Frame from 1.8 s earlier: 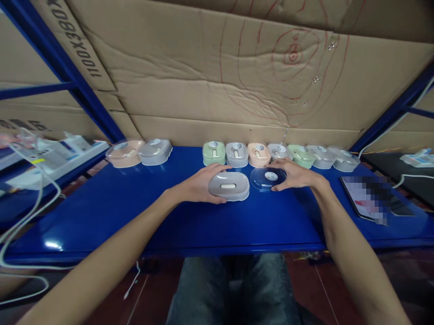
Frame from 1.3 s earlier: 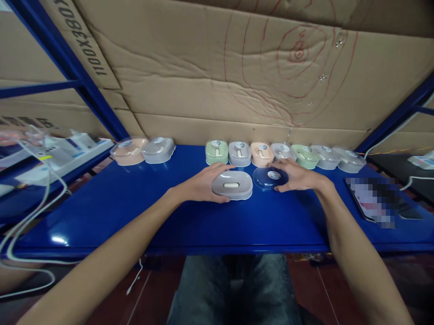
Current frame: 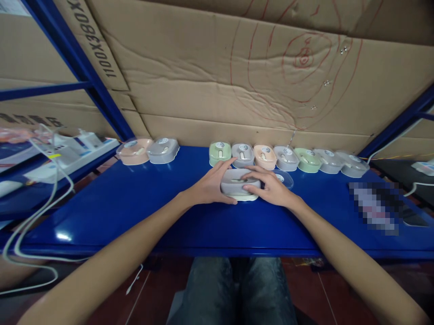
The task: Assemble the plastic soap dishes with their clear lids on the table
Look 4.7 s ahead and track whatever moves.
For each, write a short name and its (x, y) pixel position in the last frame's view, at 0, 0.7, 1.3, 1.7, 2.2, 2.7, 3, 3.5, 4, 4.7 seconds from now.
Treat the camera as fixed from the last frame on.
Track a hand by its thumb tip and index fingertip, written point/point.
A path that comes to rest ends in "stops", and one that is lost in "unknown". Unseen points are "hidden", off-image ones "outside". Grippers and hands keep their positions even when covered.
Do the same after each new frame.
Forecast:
grey slotted soap dish shell: (240, 181) (262, 153) (251, 160) (242, 177) (243, 179) (242, 182) (242, 182) (241, 186) stops
left hand: (239, 205)/(239, 158) (235, 204)/(237, 164) (236, 204)/(234, 154) (238, 199)/(237, 156) (236, 194)/(238, 162) (235, 199)/(241, 164) (235, 200)/(240, 164) (233, 204)/(240, 167) (234, 203)/(239, 173) (234, 202)/(237, 176)
right hand: (243, 188)/(240, 181) (279, 147)/(264, 157) (266, 161)/(262, 172) (249, 181)/(243, 170) (246, 195)/(243, 170) (245, 198)/(241, 174) (245, 199)/(241, 175) (244, 203)/(239, 179) (249, 195)/(246, 167) (271, 192)/(263, 172)

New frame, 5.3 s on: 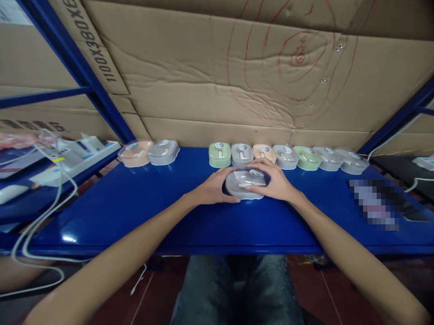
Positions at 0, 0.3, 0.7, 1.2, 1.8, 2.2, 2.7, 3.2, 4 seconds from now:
grey slotted soap dish shell: (242, 186) (243, 185) (243, 185) (243, 185) (243, 185) (242, 185) (246, 186) (233, 192) (197, 160)
cream soap dish base: (244, 187) (245, 186) (245, 187) (245, 187) (242, 187) (242, 187) (241, 186) (232, 191) hidden
clear lid with round sticker: (250, 178) (245, 179) (244, 181) (244, 181) (242, 181) (243, 181) (245, 181) (232, 187) (197, 155)
left hand: (241, 203)/(241, 169) (242, 204)/(238, 166) (242, 204)/(240, 167) (242, 203)/(241, 171) (242, 203)/(241, 170) (242, 203)/(242, 171) (243, 205)/(245, 165) (218, 210)/(234, 183) (194, 170)/(193, 154)
right hand: (245, 188)/(243, 168) (240, 196)/(239, 173) (240, 197)/(238, 173) (239, 199)/(237, 175) (241, 199)/(232, 176) (239, 199)/(232, 176) (253, 168)/(245, 168) (260, 162)/(250, 166) (258, 163)/(248, 169)

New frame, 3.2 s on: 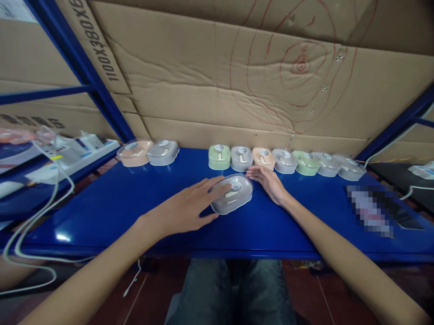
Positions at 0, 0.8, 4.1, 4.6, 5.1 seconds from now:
grey slotted soap dish shell: (231, 195) (196, 162) (196, 156) stops
clear lid with round sticker: (231, 190) (196, 156) (197, 151) stops
grey slotted soap dish shell: (163, 153) (163, 153) (170, 151) (170, 156) (169, 170)
clear lid with round sticker: (163, 148) (163, 148) (170, 145) (171, 151) (170, 164)
left hand: (216, 213)/(233, 186) (193, 171)/(193, 156) (181, 154)/(170, 146) (180, 158)/(165, 150) (188, 168)/(164, 154)

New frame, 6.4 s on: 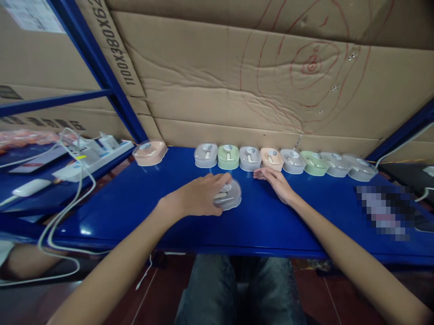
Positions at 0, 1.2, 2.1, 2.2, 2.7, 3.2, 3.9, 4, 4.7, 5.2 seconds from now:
grey slotted soap dish shell: (224, 194) (249, 186) (246, 187) (245, 187) (250, 186) (248, 187) (249, 186) (250, 186) (251, 183) (256, 168)
clear lid with round sticker: (224, 190) (278, 168) (280, 181) (280, 181) (288, 181) stops
left hand: (217, 209)/(228, 189) (250, 202)/(251, 164) (244, 202)/(248, 176) (244, 202)/(248, 176) (249, 203)/(252, 173) (245, 203)/(252, 174) (245, 203)/(252, 172) (245, 204)/(252, 172) (247, 204)/(252, 165) (250, 187)/(248, 157)
right hand: (261, 170)/(254, 173) (270, 177)/(269, 164) (282, 195)/(275, 173) (282, 195)/(275, 172) (256, 200)/(251, 170) (252, 201)/(246, 181) (252, 199)/(246, 183) (253, 199)/(246, 183) (254, 194)/(249, 180) (272, 167)/(262, 167)

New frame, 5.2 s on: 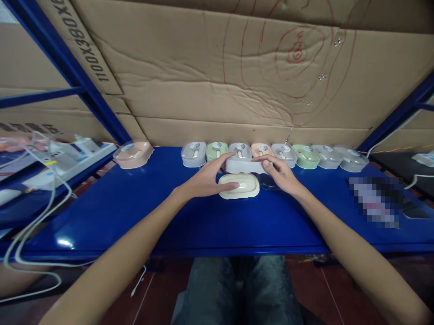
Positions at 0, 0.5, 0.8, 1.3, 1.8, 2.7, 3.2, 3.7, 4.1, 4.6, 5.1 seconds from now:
grey slotted soap dish shell: (245, 164) (246, 166) (245, 168) (240, 178) (239, 181) (239, 183) (239, 183) (239, 183) (241, 182) (247, 186) (246, 184)
clear lid with round sticker: (271, 181) (271, 181) (271, 181) (271, 181) (271, 181) (271, 181) (271, 181) (273, 176) (270, 164) (248, 179) (246, 179)
left hand: (240, 185)/(237, 154) (235, 165)/(236, 168) (234, 177)/(238, 157) (235, 196)/(241, 161) (234, 199)/(242, 173) (234, 201)/(242, 173) (234, 201)/(239, 169) (233, 200)/(240, 169) (235, 200)/(240, 166) (246, 201)/(240, 162) (246, 199)/(242, 167)
right hand: (261, 162)/(251, 164) (263, 158)/(252, 166) (255, 171)/(252, 161) (247, 192)/(246, 166) (246, 195)/(245, 167) (245, 198)/(242, 172) (258, 188)/(256, 165) (268, 192)/(261, 170) (261, 176)/(260, 159) (242, 193)/(239, 169) (241, 195)/(238, 171)

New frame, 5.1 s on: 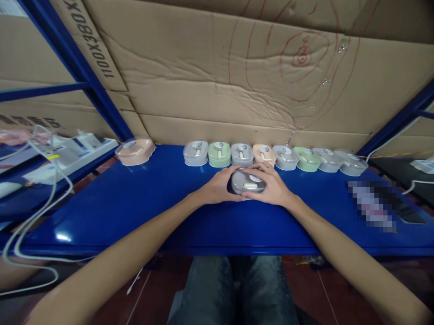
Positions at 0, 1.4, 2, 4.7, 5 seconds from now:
grey slotted soap dish shell: (248, 185) (239, 181) (240, 183) (171, 153) (171, 153)
cream soap dish base: (250, 186) (241, 182) (240, 183) hidden hidden
clear lid with round sticker: (248, 180) (240, 177) (241, 179) (171, 147) (171, 147)
peach soap dish with clear lid: (135, 152) (135, 152) (135, 152) hidden (218, 191)
left hand: (247, 200)/(244, 167) (239, 196)/(240, 166) (229, 197)/(239, 175) unknown
right hand: (242, 195)/(240, 172) (235, 184)/(232, 169) (264, 151)/(248, 162) (249, 161)/(244, 166) (247, 165)/(242, 165)

